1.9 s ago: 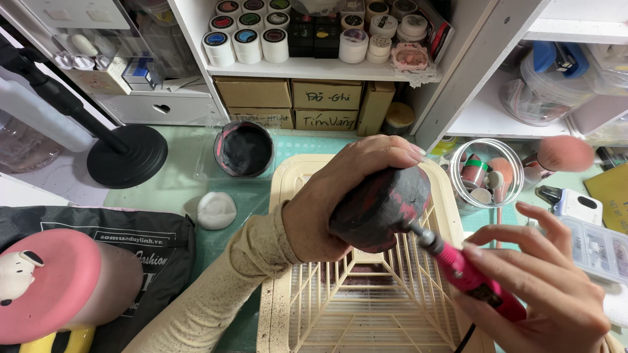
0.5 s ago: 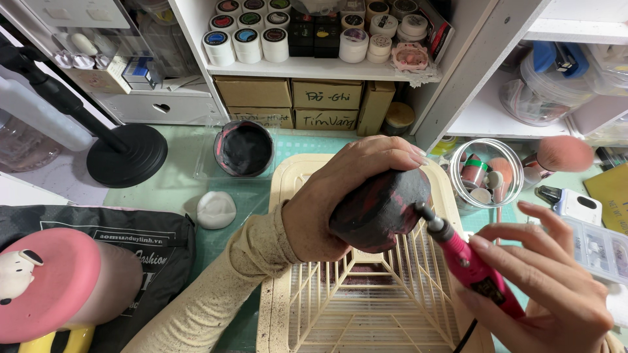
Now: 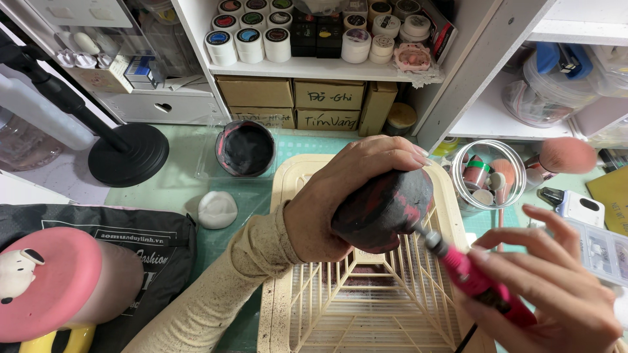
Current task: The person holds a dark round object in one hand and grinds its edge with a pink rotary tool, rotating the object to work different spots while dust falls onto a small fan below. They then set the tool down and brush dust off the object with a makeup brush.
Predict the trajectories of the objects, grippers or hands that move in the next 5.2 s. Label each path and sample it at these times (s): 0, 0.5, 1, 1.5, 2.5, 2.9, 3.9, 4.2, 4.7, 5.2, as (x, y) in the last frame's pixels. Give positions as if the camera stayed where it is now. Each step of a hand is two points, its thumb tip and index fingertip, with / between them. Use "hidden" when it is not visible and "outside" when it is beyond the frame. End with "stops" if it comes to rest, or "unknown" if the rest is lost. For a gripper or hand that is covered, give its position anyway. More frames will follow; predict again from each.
pink rotary tool: (478, 281) (473, 284) (470, 287) (474, 287) (474, 279) (472, 281) (472, 278) (462, 284) (460, 285) (472, 278)
right hand: (461, 291)/(472, 243) (459, 289)/(467, 246) (459, 294)/(464, 247) (458, 292)/(466, 243) (453, 293)/(465, 243) (461, 294)/(469, 243) (459, 291)/(471, 243) (451, 293)/(458, 246) (448, 296)/(457, 250) (457, 291)/(469, 242)

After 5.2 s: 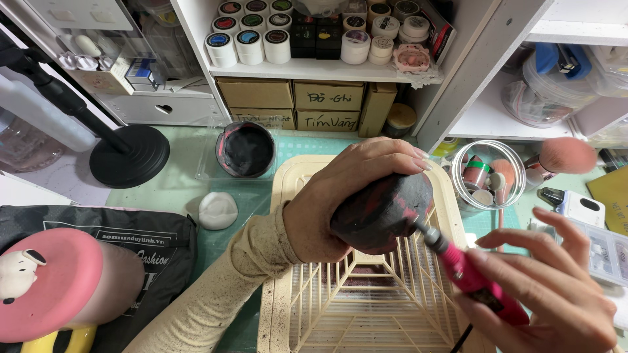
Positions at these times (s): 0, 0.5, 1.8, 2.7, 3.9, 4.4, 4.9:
dark round clay bowl with red patches: (382, 213) (382, 213) (382, 210) (373, 203) (353, 180) (365, 186) (372, 185)
pink rotary tool: (472, 278) (478, 273) (456, 285) (502, 219) (536, 252) (493, 270) (489, 274)
left hand: (393, 249)/(411, 170) (392, 252)/(411, 173) (388, 252)/(405, 167) (388, 245)/(392, 166) (361, 225)/(382, 136) (377, 224)/(385, 151) (391, 234)/(388, 153)
right hand: (458, 291)/(469, 242) (457, 288)/(473, 238) (445, 292)/(455, 253) (496, 244)/(528, 199) (576, 281)/(509, 221) (478, 293)/(477, 232) (475, 297)/(476, 237)

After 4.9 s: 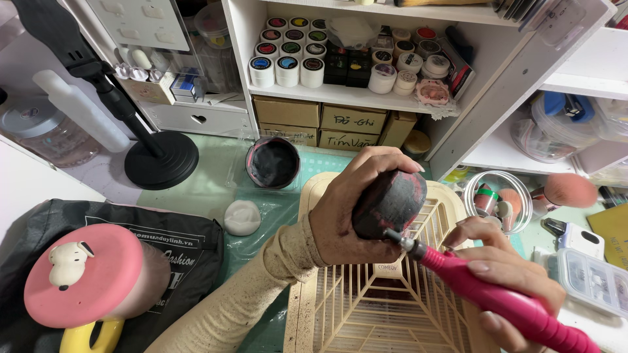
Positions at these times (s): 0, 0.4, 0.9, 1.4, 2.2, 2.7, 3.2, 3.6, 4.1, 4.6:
dark round clay bowl with red patches: (390, 205) (390, 207) (391, 206) (392, 207) (385, 211) (381, 211) (375, 211) (375, 211) (380, 211) (388, 209)
pink rotary tool: (496, 297) (504, 292) (506, 293) (514, 291) (492, 305) (489, 297) (476, 297) (482, 293) (490, 297) (498, 298)
left hand: (405, 252)/(407, 176) (411, 248)/(407, 178) (408, 248)/(405, 173) (407, 249)/(407, 170) (395, 257)/(402, 179) (393, 251)/(397, 177) (387, 258)/(393, 174) (387, 248)/(398, 171) (392, 251)/(399, 177) (397, 258)/(404, 176)
right hand: (481, 319)/(485, 261) (482, 313)/(489, 264) (473, 312)/(476, 259) (491, 307)/(486, 248) (478, 338)/(473, 284) (472, 324)/(467, 270) (474, 325)/(464, 262) (454, 318)/(442, 251) (479, 317)/(468, 259) (490, 322)/(480, 266)

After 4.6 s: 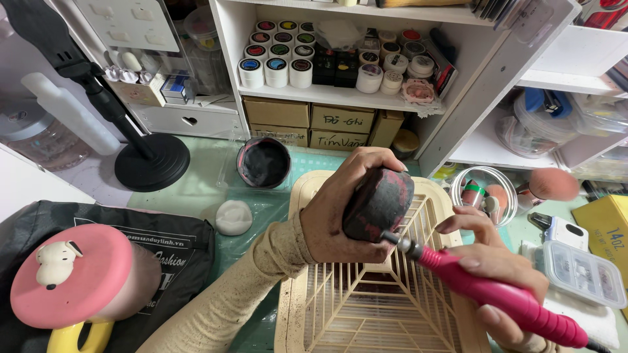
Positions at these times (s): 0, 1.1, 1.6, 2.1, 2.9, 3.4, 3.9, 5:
left hand: (388, 253)/(393, 172) (391, 244)/(394, 172) (392, 246)/(394, 173) (393, 250)/(395, 168) (390, 252)/(393, 169) (390, 253)/(392, 172) (390, 252)/(392, 171) (390, 268)/(392, 163)
right hand: (480, 314)/(469, 260) (474, 315)/(469, 262) (473, 315)/(468, 260) (480, 320)/(473, 261) (470, 329)/(465, 276) (474, 317)/(475, 269) (467, 313)/(470, 264) (480, 321)/(464, 266)

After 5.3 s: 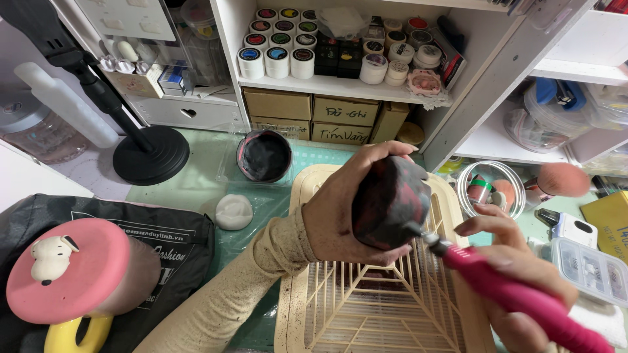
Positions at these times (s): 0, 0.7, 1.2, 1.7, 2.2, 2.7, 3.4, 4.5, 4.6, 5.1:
pink rotary tool: (510, 292) (510, 283) (509, 285) (512, 280) (509, 281) (509, 279) (512, 280) (508, 291) (504, 292) (504, 295)
left hand: (406, 261)/(403, 152) (391, 266)/(404, 169) (388, 259)/(403, 166) (392, 258)/(402, 167) (393, 263)/(402, 168) (391, 263)/(402, 170) (393, 259)/(408, 177) (389, 262)/(406, 171) stops

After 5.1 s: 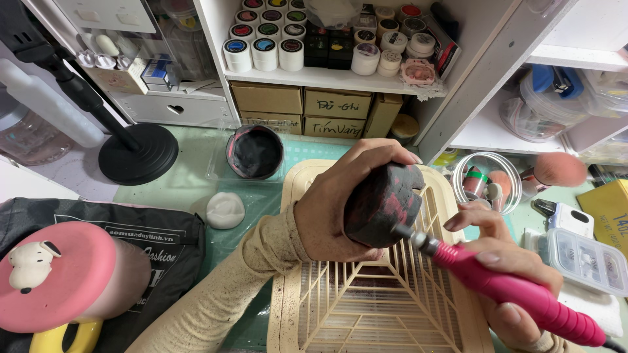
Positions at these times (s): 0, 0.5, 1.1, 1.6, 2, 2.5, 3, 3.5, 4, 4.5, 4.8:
pink rotary tool: (500, 287) (504, 288) (496, 293) (500, 290) (503, 286) (500, 291) (503, 283) (505, 282) stops
left hand: (384, 258)/(401, 161) (385, 257)/(401, 158) (383, 257)/(399, 158) (383, 256)/(399, 157) (384, 257)/(398, 156) (385, 258)/(397, 155) (385, 260)/(399, 163) (386, 258)/(395, 171) (385, 258)/(398, 169) (385, 258)/(398, 170) (387, 256)/(403, 174)
right hand: (506, 314)/(483, 257) (505, 315)/(484, 258) (505, 319)/(483, 262) (513, 318)/(488, 259) (514, 316)/(487, 259) (514, 315)/(484, 260) (512, 312)/(487, 256) (513, 311)/(488, 253) (514, 310)/(489, 252) (518, 309)/(498, 250) (517, 312)/(495, 252)

